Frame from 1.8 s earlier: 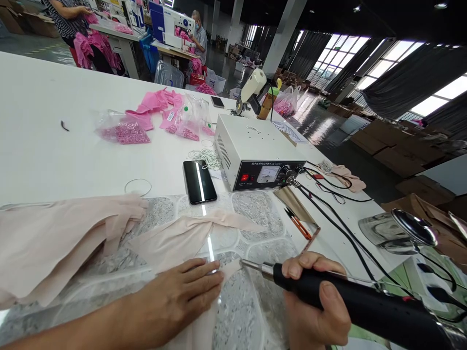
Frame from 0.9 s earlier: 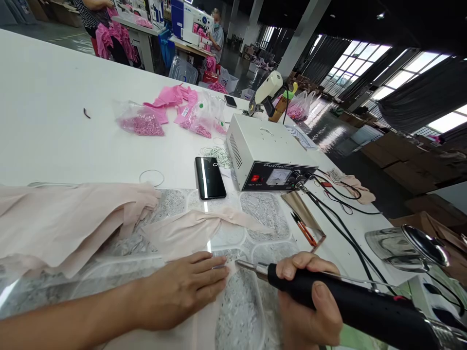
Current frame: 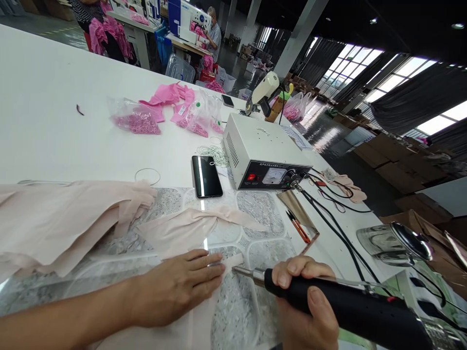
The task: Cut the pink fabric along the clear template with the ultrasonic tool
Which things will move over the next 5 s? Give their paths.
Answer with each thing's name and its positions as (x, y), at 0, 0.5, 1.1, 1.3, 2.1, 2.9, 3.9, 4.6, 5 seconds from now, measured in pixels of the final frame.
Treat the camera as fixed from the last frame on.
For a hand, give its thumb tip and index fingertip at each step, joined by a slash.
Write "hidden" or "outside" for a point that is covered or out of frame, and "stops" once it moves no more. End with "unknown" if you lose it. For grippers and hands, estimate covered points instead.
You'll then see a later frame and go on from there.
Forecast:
black handheld ultrasonic tool: (346, 305) (354, 301) outside (392, 349) outside outside outside outside outside
pale pink fabric piece: (188, 326) (180, 333) (169, 306) (162, 302) (167, 302) (165, 301) (162, 297) (162, 295) (166, 298)
left hand: (210, 291)/(226, 283) (217, 299)/(228, 288) (185, 349)/(213, 331) outside/(209, 318) (202, 331)/(216, 298) (223, 338)/(235, 303) (222, 338)/(223, 298) (218, 339)/(225, 306) (226, 345)/(234, 302)
right hand: (313, 285)/(303, 276) (318, 279)/(311, 269) (349, 331)/(337, 310) (350, 330)/(335, 307) outside/(349, 336) outside/(356, 341) outside/(353, 338) outside/(354, 336) outside/(360, 344)

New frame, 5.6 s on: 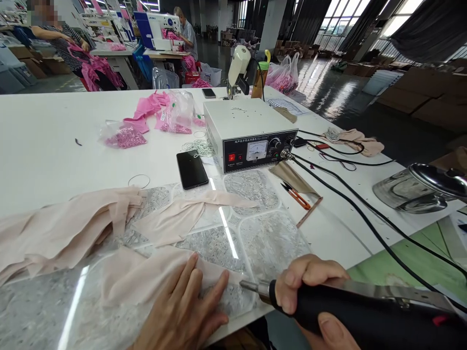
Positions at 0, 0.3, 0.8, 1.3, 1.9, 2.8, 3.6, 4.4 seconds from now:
black handheld ultrasonic tool: (361, 315) (360, 316) (331, 307) (314, 297) (295, 289) (281, 281) (268, 270) (298, 281)
left hand: (224, 310)/(229, 275) (227, 317)/(230, 276) (226, 318)/(232, 276) (234, 320)/(232, 275) (236, 325)/(230, 278) (235, 324)/(227, 277) (232, 319)/(226, 277) (226, 320)/(223, 280)
right hand: (328, 307)/(312, 284) (326, 306)/(309, 284) (323, 310)/(306, 284) (292, 293)/(281, 276) (272, 285)/(264, 270) (249, 270)/(245, 264) (229, 260)/(228, 254) (257, 260)/(254, 247)

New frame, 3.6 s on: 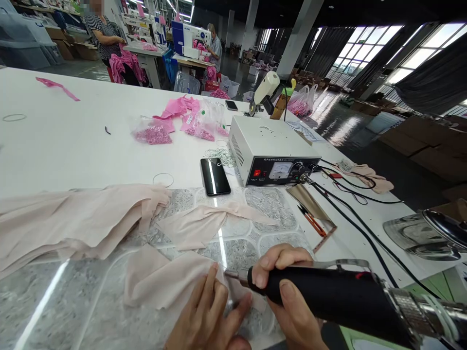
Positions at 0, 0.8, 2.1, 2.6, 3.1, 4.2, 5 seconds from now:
black handheld ultrasonic tool: (332, 295) (369, 311) outside outside outside outside outside
pale pink fabric piece: (171, 278) (174, 278) (204, 296) (204, 289) (205, 306) stops
left hand: (253, 338)/(251, 292) (251, 338)/(249, 294) (250, 272)/(260, 261) (252, 281)/(260, 270) (259, 290)/(270, 293) (253, 289)/(269, 291) (254, 289)/(269, 291)
right hand: (284, 277)/(279, 271) (317, 283)/(310, 269) (391, 337)/(375, 313) (395, 342)/(384, 318) (393, 346)/(377, 320) outside/(383, 324) (395, 349)/(378, 324)

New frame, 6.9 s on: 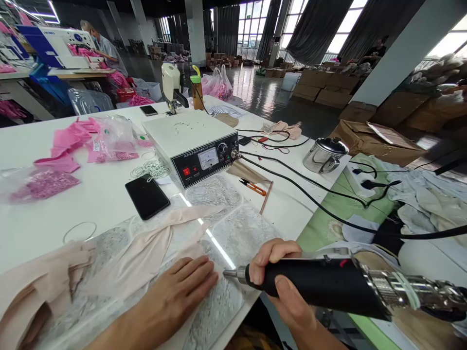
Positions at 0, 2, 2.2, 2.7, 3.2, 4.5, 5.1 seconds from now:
black handheld ultrasonic tool: (321, 284) (305, 276) (301, 272) (293, 268) (287, 265) (313, 281) (296, 277)
pale pink fabric piece: (168, 309) (165, 307) (165, 308) (164, 305) (163, 307) (192, 315) (196, 320)
left hand: (197, 288)/(220, 277) (199, 287)/(220, 278) (196, 287)/(217, 277) (194, 287)/(218, 277) (195, 287)/(217, 277) (202, 300)/(212, 278) (201, 300)/(212, 280)
right hand: (281, 275)/(273, 263) (264, 273)/(261, 259) (263, 266)/(258, 253) (256, 262)/(252, 248) (246, 263)/(248, 249) (285, 280)/(276, 270) (284, 275)/(274, 265)

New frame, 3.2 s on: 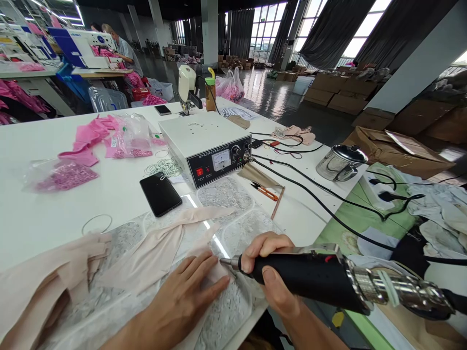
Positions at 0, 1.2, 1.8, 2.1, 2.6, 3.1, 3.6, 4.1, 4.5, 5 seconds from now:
black handheld ultrasonic tool: (310, 276) (340, 296) (322, 289) (310, 284) (292, 274) (292, 270) (305, 278) (303, 276) (302, 276) (320, 291)
pale pink fabric piece: (175, 304) (205, 316) (208, 321) (207, 322) (207, 322) (205, 323) (205, 325) (205, 325) (204, 326) (206, 332)
left hand: (205, 287)/(227, 279) (215, 302)/(224, 281) (214, 301)/(223, 282) (213, 300)/(223, 282) (212, 301)/(221, 282) (211, 301)/(222, 283) (210, 299)/(222, 283) (211, 299)/(222, 283) (209, 301)/(221, 284) (213, 306)/(224, 287)
right hand: (265, 269)/(266, 255) (308, 291)/(297, 279) (309, 287)/(296, 275) (298, 285)/(287, 268) (276, 273)/(268, 261) (268, 268)/(262, 256) (286, 271)/(276, 262) (284, 276)/(276, 266) (279, 275)/(274, 269) (301, 293)/(289, 276)

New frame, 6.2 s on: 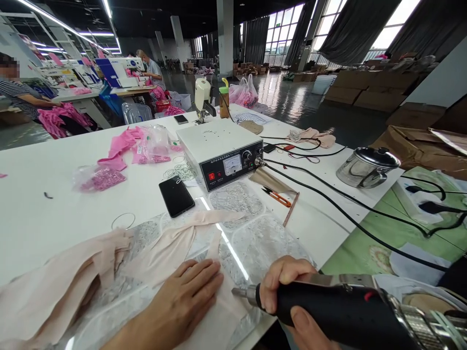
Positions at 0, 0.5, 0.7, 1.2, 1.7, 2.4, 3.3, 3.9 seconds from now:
black handheld ultrasonic tool: (336, 315) (302, 286) (295, 280) (299, 280) (319, 318) (317, 330) (319, 333) (297, 290)
pale pink fabric piece: (212, 318) (206, 328) (206, 325) (207, 323) (195, 328) (198, 328) (198, 322) (200, 326)
left hand: (212, 295)/(228, 279) (212, 294)/(225, 280) (211, 294)/(224, 280) (211, 294)/(224, 282) (201, 279)/(217, 272) (217, 278)/(228, 253) (221, 280)/(217, 270) (223, 285)/(218, 272)
right hand: (298, 308)/(285, 285) (281, 284)/(274, 269) (270, 274)/(265, 262) (262, 270)/(259, 263) (277, 306)/(270, 289) (281, 321)/(271, 297) (289, 338)/(278, 316) (276, 284)/(270, 272)

